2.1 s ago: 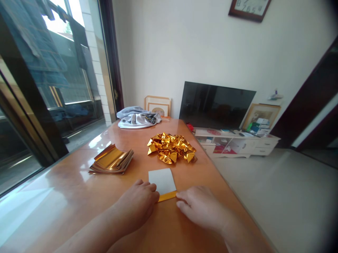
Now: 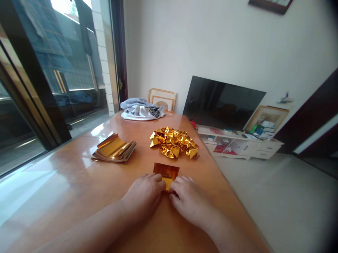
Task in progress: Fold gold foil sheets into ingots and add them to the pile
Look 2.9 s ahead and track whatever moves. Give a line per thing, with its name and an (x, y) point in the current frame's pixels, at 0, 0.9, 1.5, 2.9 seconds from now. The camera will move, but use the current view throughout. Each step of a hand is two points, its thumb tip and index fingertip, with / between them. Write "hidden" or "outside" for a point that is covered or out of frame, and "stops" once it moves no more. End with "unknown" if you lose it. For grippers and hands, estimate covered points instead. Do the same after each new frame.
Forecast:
left hand: (160, 192)/(161, 195) (155, 184)/(156, 187) (154, 186)/(155, 187) (169, 212)/(170, 192)
right hand: (173, 195)/(173, 198) (174, 185)/(174, 189) (173, 188)/(175, 191) (176, 189)/(176, 190)

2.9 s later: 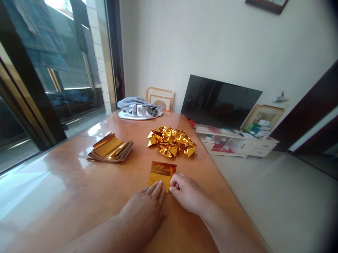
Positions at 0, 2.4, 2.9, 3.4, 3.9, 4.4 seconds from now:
gold foil sheet with white back: (162, 176) (161, 177) (162, 177) (165, 176) (165, 163) (164, 169)
left hand: (167, 212)/(167, 191) (145, 189)/(143, 194) (152, 179)/(146, 186) (151, 183)/(150, 179) (164, 178)/(168, 173) (154, 176)/(155, 176)
right hand: (174, 189)/(173, 189) (171, 189)/(173, 191) (173, 190)/(174, 191) (173, 190)/(174, 190) (166, 183)/(170, 185) (179, 169)/(177, 165)

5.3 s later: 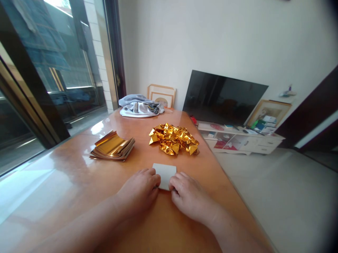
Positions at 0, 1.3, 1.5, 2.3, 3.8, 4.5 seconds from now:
left hand: (155, 188)/(156, 192) (151, 180)/(153, 181) (151, 181)/(152, 182) (152, 182)/(157, 180) (159, 195)/(165, 194) (160, 195)/(166, 194)
right hand: (177, 192)/(173, 193) (172, 181)/(174, 184) (171, 181)/(174, 184) (171, 183)/(174, 185) (176, 183)/(174, 181) (181, 179)/(179, 180)

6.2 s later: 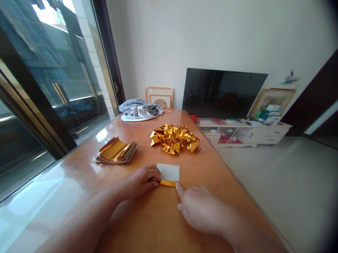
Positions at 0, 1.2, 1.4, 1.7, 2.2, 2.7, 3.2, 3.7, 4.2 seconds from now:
gold foil sheet with white back: (168, 175) (167, 177) (166, 177) (162, 179) (161, 173) stops
left hand: (158, 184)/(161, 186) (155, 184)/(156, 184) (155, 184)/(156, 184) (154, 185)/(156, 185) (148, 181)/(157, 181) (146, 184)/(157, 180) (146, 187)/(155, 181) (148, 187)/(156, 180) (153, 183)/(155, 183)
right hand: (181, 205)/(176, 184) (179, 201)/(176, 188) (182, 197)/(185, 196) (165, 175)/(167, 180) (160, 189)/(162, 186) (159, 184)/(162, 187) (161, 185)/(161, 186) (161, 187)/(159, 187) (161, 193)/(160, 197)

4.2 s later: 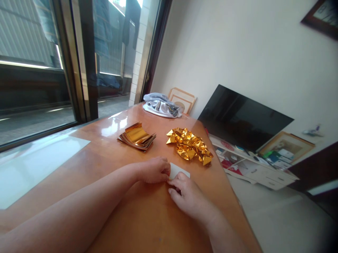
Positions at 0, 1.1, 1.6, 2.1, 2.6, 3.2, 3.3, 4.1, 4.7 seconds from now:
gold foil sheet with white back: (176, 174) (179, 176) (180, 177) (180, 176) (181, 177) (181, 176) (181, 176) (180, 177) (183, 180)
left hand: (166, 178)/(168, 179) (165, 179)/(167, 181) (167, 178)/(168, 180) (161, 189)/(170, 190) (159, 187)/(161, 189) (178, 203)/(182, 190) (176, 204)/(179, 190) (177, 204)/(179, 191) (182, 199)/(179, 193)
right hand: (172, 191)/(171, 194) (182, 200)/(180, 202) unknown

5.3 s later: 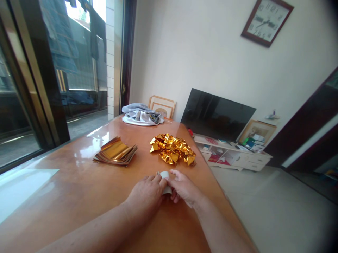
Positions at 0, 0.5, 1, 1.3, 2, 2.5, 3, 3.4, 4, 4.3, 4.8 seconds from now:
gold foil sheet with white back: (166, 183) (166, 192) (165, 189) (162, 188) (163, 187) (164, 183) (163, 182) (163, 180) (163, 182) (161, 182) (158, 182)
left hand: (164, 195)/(165, 187) (156, 195)/(162, 191) (152, 194)/(162, 191) (152, 192)/(158, 194) (148, 195)/(158, 189) (161, 190)/(154, 198) (156, 183)/(155, 185) (157, 183)/(157, 186) (161, 187)/(156, 192) (162, 197)/(160, 194) (169, 217)/(164, 190)
right hand: (165, 176)/(168, 172) (173, 180)/(171, 174) (171, 214)/(166, 191) (172, 202)/(167, 197) (174, 201)/(170, 193) (175, 188)/(171, 184) (170, 179)/(172, 185) (173, 175)/(172, 177) (169, 181)/(169, 184) (170, 183)/(170, 181) (170, 182)/(170, 185)

